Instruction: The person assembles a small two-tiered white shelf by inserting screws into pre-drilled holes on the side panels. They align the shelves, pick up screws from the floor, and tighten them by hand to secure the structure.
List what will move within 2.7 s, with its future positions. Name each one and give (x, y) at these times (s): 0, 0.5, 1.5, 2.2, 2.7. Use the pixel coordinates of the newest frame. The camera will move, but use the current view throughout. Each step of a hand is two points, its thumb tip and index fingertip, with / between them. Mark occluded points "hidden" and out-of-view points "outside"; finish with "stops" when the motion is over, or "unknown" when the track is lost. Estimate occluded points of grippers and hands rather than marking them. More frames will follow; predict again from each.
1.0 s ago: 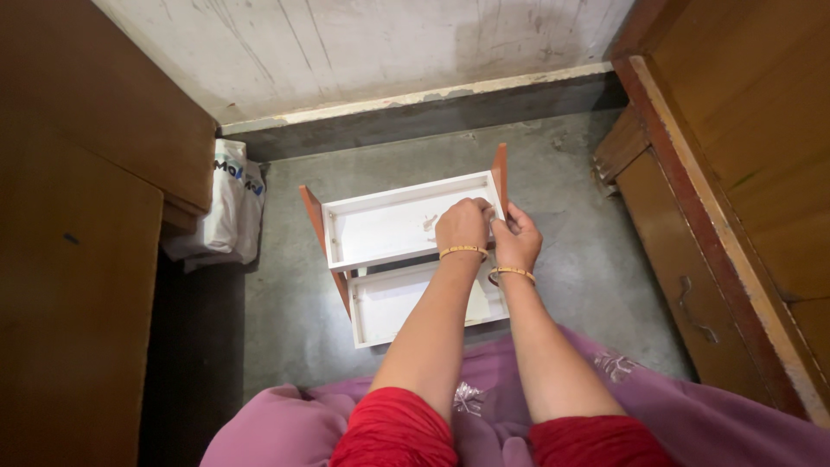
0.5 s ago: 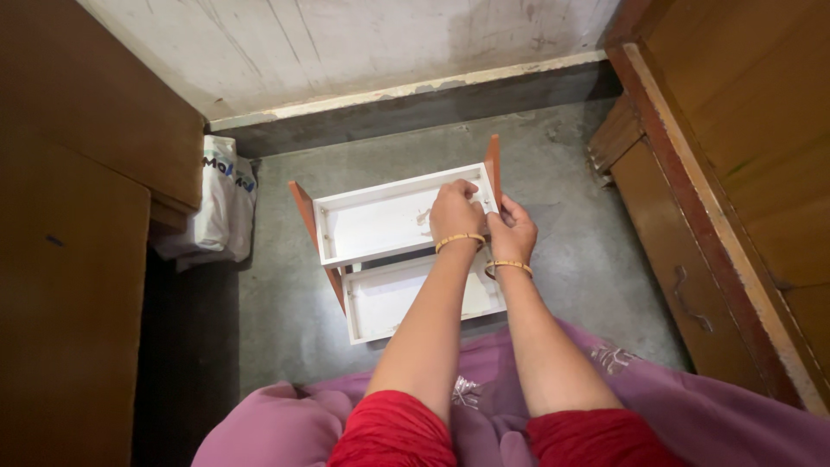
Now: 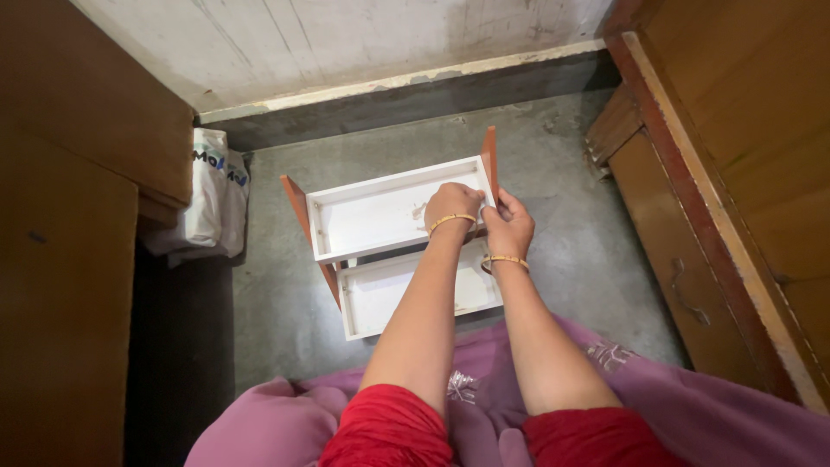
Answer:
left hand: (481, 192)/(472, 200) (481, 190)/(475, 196) (470, 268)/(468, 264) (487, 256)/(486, 256) (486, 256)/(484, 255)
right hand: (487, 208)/(496, 188) (488, 205)/(499, 186) (505, 269)/(508, 262) (494, 275)/(503, 252) (493, 274)/(501, 252)

